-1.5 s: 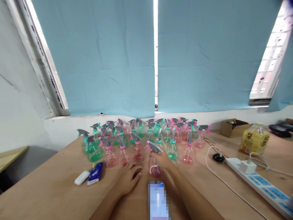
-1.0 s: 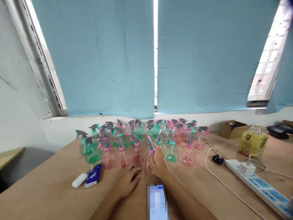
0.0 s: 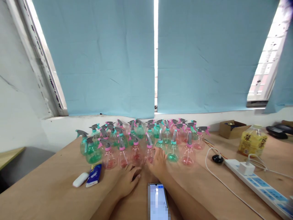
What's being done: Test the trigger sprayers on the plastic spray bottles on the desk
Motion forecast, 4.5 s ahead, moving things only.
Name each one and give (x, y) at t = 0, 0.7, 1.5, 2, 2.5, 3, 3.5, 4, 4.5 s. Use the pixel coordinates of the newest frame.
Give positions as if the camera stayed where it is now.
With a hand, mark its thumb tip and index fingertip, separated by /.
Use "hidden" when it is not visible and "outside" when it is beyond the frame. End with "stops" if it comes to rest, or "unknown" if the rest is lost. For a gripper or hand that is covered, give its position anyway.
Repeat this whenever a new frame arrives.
green spray bottle with grey trigger head: (160, 145) (161, 148) (163, 150) (161, 164) (161, 168) stops
right hand: (148, 157)/(153, 150) (158, 148)/(156, 143) (159, 150)/(159, 148) (158, 152)/(159, 145) (158, 159)/(152, 153) (157, 159)/(151, 155) (156, 159)/(150, 156) (156, 158)/(151, 156) (156, 158)/(153, 157)

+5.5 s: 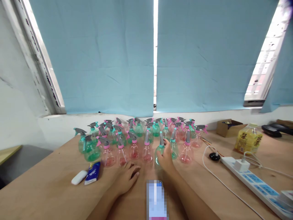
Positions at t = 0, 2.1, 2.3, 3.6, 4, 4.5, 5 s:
green spray bottle with grey trigger head: (160, 152) (158, 144) stops
green spray bottle with grey trigger head: (173, 147) (169, 156) (159, 163) (155, 164) stops
right hand: (160, 151)/(163, 140) (166, 144)/(172, 139) (157, 153)/(157, 144) (151, 154)/(148, 152) stops

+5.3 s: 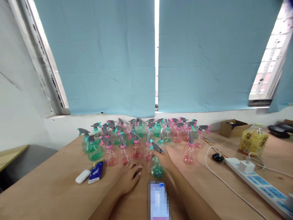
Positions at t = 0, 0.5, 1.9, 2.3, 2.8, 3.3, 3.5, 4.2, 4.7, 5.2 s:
green spray bottle with grey trigger head: (157, 164) (172, 157) (173, 146) stops
pink spray bottle with grey trigger head: (190, 152) (190, 152) (190, 150) (187, 154) (170, 161) (162, 163) stops
right hand: (154, 153)/(150, 151) (169, 145)/(170, 142) (187, 140)/(195, 135) (186, 143)/(190, 139) (167, 148)/(164, 144) (159, 153)/(156, 151) stops

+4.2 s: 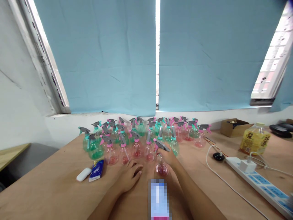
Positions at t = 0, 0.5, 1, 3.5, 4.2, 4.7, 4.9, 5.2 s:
pink spray bottle with grey trigger head: (162, 162) (161, 162) (161, 163) (189, 153) stops
pink spray bottle with grey trigger head: (111, 153) (111, 153) (111, 153) (141, 165) (159, 161) stops
right hand: (159, 152)/(155, 150) (158, 152)/(155, 150) (158, 152)/(154, 150) (147, 167)/(145, 150) (157, 156)/(154, 153) (157, 155)/(156, 154) (155, 157)/(151, 147) (155, 155)/(153, 151)

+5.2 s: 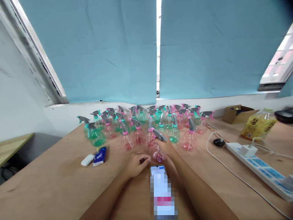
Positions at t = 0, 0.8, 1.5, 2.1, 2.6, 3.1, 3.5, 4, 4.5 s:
pink spray bottle with grey trigger head: (158, 149) (157, 150) (156, 149) (156, 150) (143, 150) (133, 154) (119, 156) (111, 150) (112, 147)
pink spray bottle with grey trigger head: (127, 139) (127, 139) (127, 139) (127, 139) (127, 139) (127, 139) (127, 139) (124, 142) (146, 148)
left hand: (150, 159)/(153, 161) (140, 150)/(136, 158) (141, 152)/(137, 160) (141, 153)/(137, 160) (143, 155)/(141, 145) (137, 156)/(133, 145) (123, 158)/(119, 149) (115, 152)/(110, 146) (120, 154)/(118, 151)
right hand: (155, 141)/(153, 138) (154, 141)/(152, 140) (153, 141)/(151, 139) (152, 140)/(151, 138) (145, 145)/(140, 139) (143, 148)/(134, 142) (131, 141)/(125, 135) (126, 136)/(121, 134) (149, 138)/(147, 132)

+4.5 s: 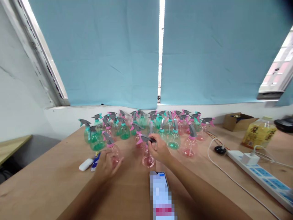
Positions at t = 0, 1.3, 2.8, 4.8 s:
pink spray bottle with grey trigger head: (148, 154) hidden (157, 157) (128, 146)
left hand: (121, 159)/(119, 156) (147, 161)/(144, 164) (146, 161)/(143, 165) (146, 163)/(145, 163)

